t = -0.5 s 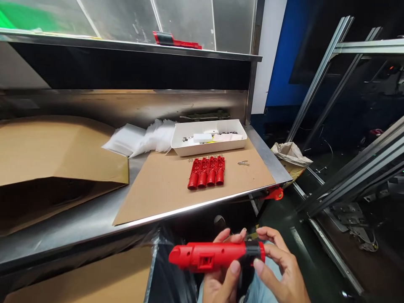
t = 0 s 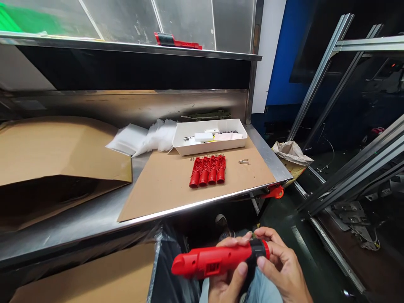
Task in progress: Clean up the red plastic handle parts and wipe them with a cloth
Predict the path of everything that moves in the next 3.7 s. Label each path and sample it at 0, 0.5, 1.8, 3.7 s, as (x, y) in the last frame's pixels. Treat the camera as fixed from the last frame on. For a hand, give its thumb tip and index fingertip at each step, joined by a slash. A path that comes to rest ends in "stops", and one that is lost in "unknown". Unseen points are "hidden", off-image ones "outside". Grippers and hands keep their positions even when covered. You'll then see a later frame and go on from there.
red and black plastic handle: (221, 258) (212, 258) (202, 246) (206, 247)
small metal snips: (244, 162) (244, 162) (244, 162) (242, 216)
right hand: (258, 260)/(247, 254) (258, 267)/(249, 259) (258, 261)/(254, 258) (241, 208)/(236, 218)

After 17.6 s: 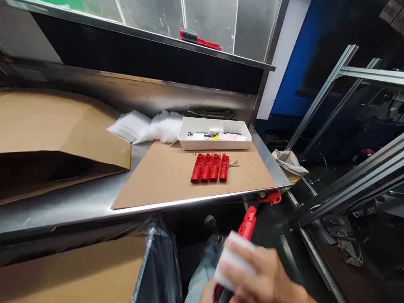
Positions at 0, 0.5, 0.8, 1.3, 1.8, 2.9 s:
white wiping pad: (235, 259) (259, 201) (256, 208) (255, 177) (250, 178) (250, 189)
right hand: (251, 253)/(234, 234) (257, 225)/(247, 209) (259, 224)/(249, 207) (255, 184)/(252, 170) (251, 185)/(245, 174) (248, 190)/(245, 181)

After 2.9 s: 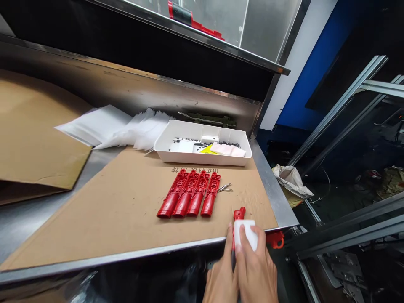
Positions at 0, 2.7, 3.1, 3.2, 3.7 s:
red and black plastic handle: (238, 236) hidden outside outside outside
white wiping pad: (245, 234) (230, 143) stops
orange air blow gun: (275, 240) (369, 277) hidden outside outside
right hand: (243, 240)/(240, 221) (359, 264)/(331, 241) outside outside outside

